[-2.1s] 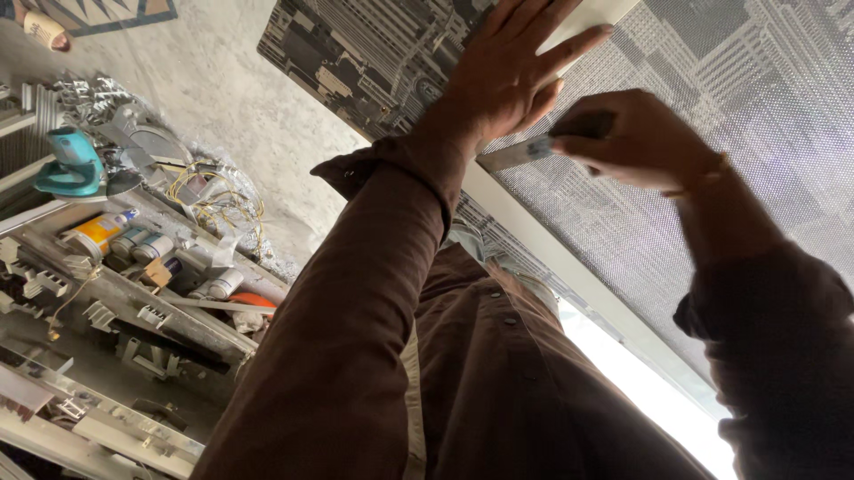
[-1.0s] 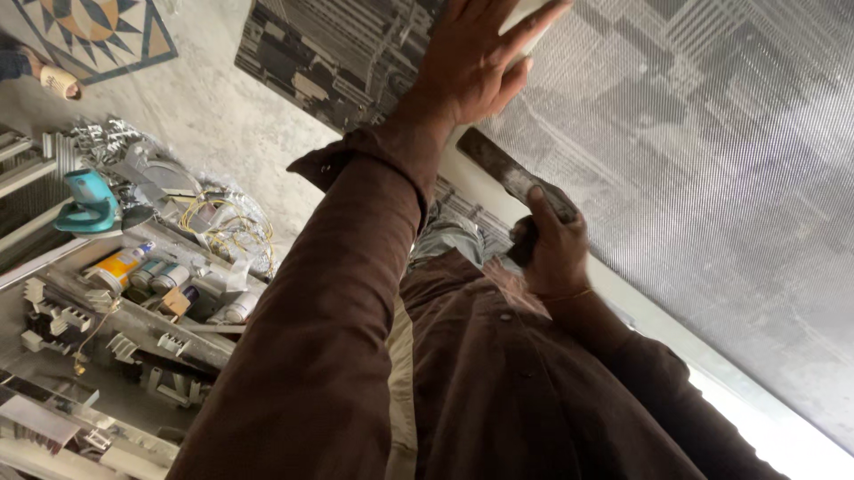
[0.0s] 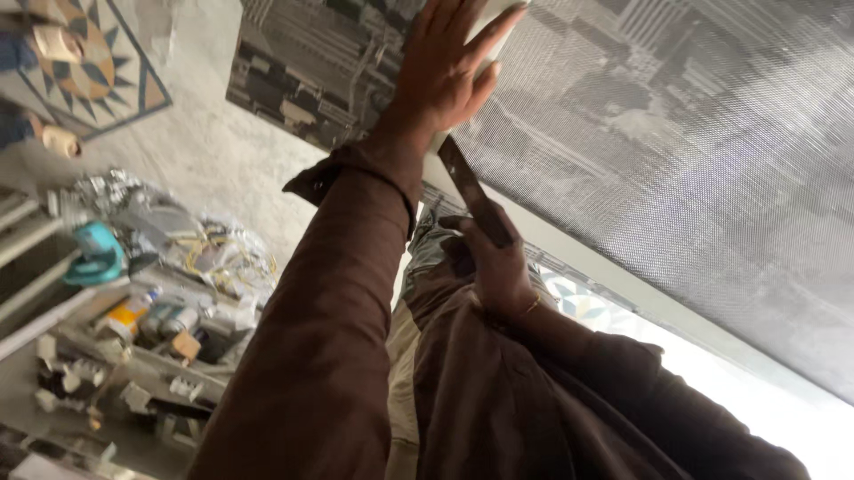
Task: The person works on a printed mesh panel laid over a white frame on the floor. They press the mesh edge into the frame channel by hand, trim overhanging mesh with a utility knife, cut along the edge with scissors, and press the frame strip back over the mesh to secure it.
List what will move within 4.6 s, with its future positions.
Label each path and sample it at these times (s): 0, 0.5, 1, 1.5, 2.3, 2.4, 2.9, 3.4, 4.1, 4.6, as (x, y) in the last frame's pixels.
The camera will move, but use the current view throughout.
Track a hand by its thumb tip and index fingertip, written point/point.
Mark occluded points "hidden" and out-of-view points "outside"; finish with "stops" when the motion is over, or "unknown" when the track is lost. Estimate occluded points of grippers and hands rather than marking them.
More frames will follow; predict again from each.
L-shaped metal try square: (478, 200) (569, 231) outside (536, 462) outside outside outside outside outside outside
left hand: (490, 61)/(518, 5) (481, 65)/(504, 7) (464, 54)/outside (631, 170)/(664, 109) (774, 386)/(825, 373) (793, 396)/(845, 380) outside outside outside (853, 448)/outside
right hand: (474, 218)/(471, 200) (573, 249)/(562, 256) outside (535, 445)/(525, 438) outside outside outside outside outside outside

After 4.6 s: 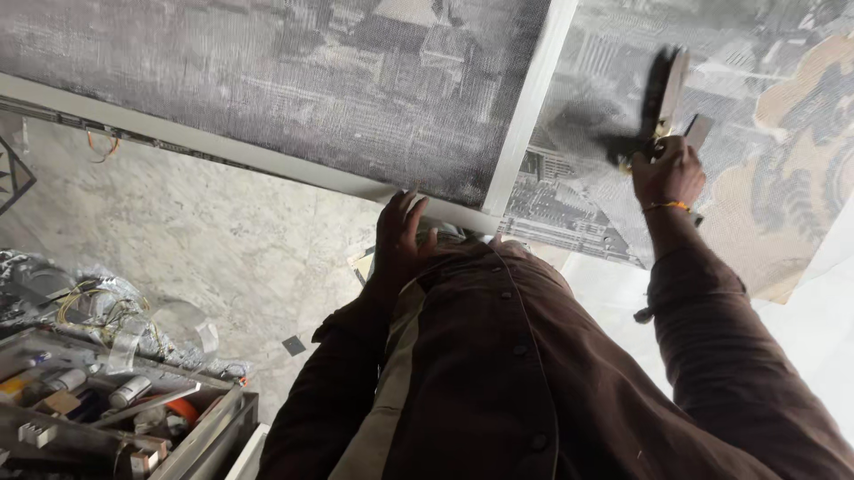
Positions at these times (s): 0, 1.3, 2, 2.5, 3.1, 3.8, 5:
large brass-handled scissors: (663, 123) (457, 265) (471, 242) (471, 242) (477, 243) (486, 228) (490, 228)
left hand: (433, 230)/(423, 197) (431, 213)/(433, 197) stops
right hand: (640, 148)/(661, 136) (432, 280)/(465, 276) (444, 259)/(480, 253) (444, 256)/(479, 254) (449, 259)/(482, 255) (457, 245)/(486, 252) (458, 243)/(480, 256)

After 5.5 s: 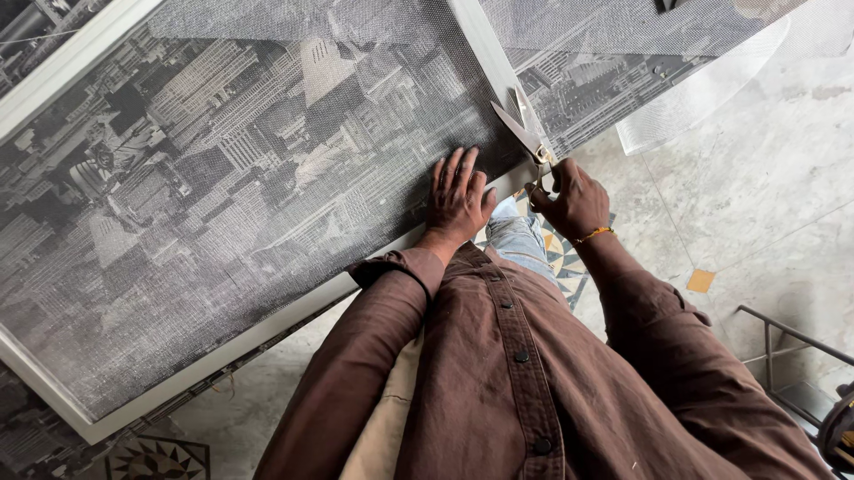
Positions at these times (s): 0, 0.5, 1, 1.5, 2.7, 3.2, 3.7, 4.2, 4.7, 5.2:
large brass-handled scissors: (540, 152) (539, 147) (538, 147) (529, 134) (553, 157) (571, 192) (537, 155) (526, 139) stops
left hand: (491, 189)/(478, 177) (491, 188)/(479, 177) (491, 190)/(479, 178) (493, 189)/(479, 178) (492, 190)/(479, 177) (494, 97)/(503, 81) (483, 75)/(491, 75) (482, 80)/(496, 77) (489, 79)/(494, 79) (484, 74)/(495, 72)
right hand: (529, 191)/(560, 183) (525, 182)/(556, 179) (527, 182)/(556, 180) (517, 170)/(549, 166) (541, 198)/(575, 189) (568, 230)/(589, 219) (535, 196)/(559, 180) (521, 178)/(543, 165) (519, 179)/(542, 172) (516, 176)/(540, 176)

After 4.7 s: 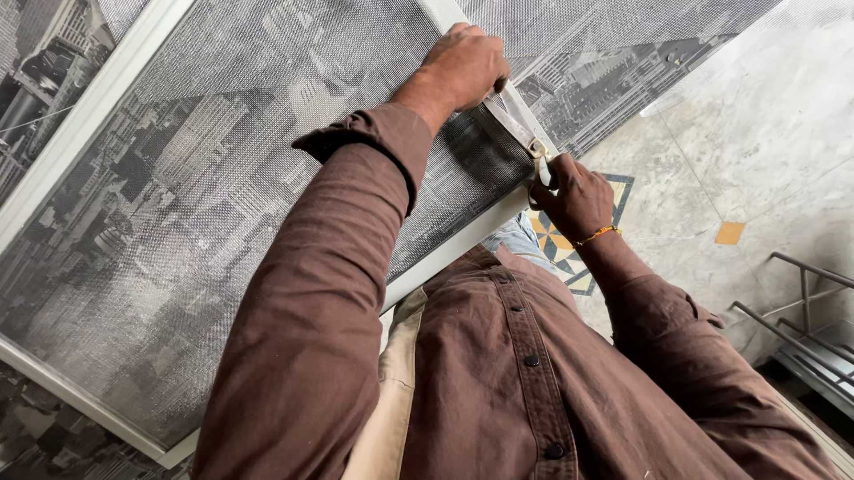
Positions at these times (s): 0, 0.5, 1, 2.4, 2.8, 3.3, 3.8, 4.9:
large brass-handled scissors: (535, 147) (534, 146) (527, 135) (514, 103) (517, 102) (519, 99) (511, 97) (518, 118)
left hand: (489, 83)/(495, 82) (484, 78)/(496, 73) (481, 54)/(478, 54) (329, 118)/(294, 92) (331, 118)/(295, 91) (329, 120)/(295, 92) (325, 120)/(291, 92) (501, 79)/(507, 73)
right hand: (532, 186)/(556, 176) (529, 183)/(555, 181) (521, 176)/(552, 169) (509, 148)/(540, 133) (508, 149)/(540, 125) (517, 147)/(539, 126) (502, 143)/(534, 125) (518, 153)/(542, 144)

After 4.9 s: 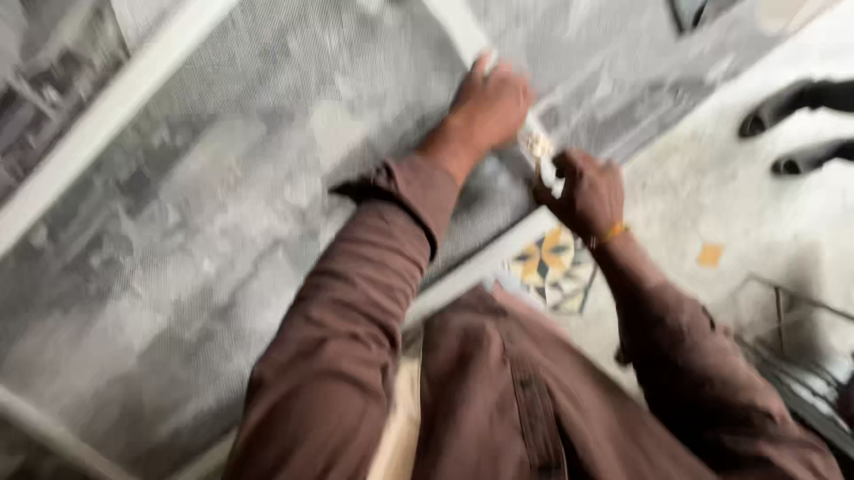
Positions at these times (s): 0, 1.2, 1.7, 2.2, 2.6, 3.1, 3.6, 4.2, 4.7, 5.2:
large brass-handled scissors: (536, 143) (524, 115) (523, 111) (518, 103) (503, 82) (501, 78) (498, 74) (491, 59) (483, 52) (476, 34)
left hand: (518, 105)/(524, 98) (534, 49)/(532, 42) (504, 5)/(497, 2) outside outside outside (322, 104)/(278, 79) (310, 145)/(265, 123) stops
right hand: (536, 177)/(560, 169) (524, 163)/(549, 149) (514, 153)/(542, 153) (510, 151)/(543, 139) (494, 130)/(527, 117) (496, 121)/(525, 115) (495, 123)/(521, 108) (489, 103)/(516, 96) (476, 97)/(508, 89) (475, 82)/(503, 74)

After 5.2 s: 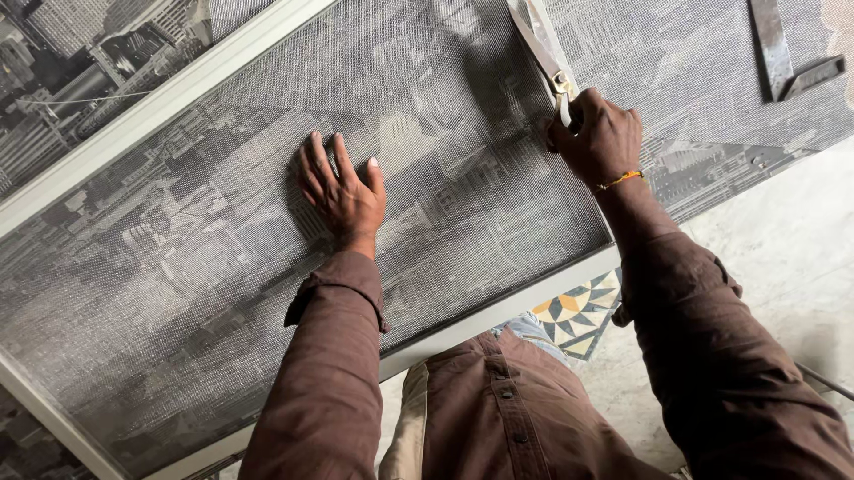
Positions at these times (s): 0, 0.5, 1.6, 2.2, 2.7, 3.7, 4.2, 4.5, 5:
large brass-handled scissors: (559, 80) (557, 77) (546, 52) (549, 50) (542, 41) (532, 17) (531, 12) stops
right hand: (549, 125)/(578, 122) (542, 118)/(576, 116) (525, 99)/(565, 96) (527, 100)/(570, 93) (519, 94)/(562, 82) (511, 69)/(552, 59) (508, 65)/(552, 56) (506, 57)/(551, 50) (509, 60)/(555, 49)

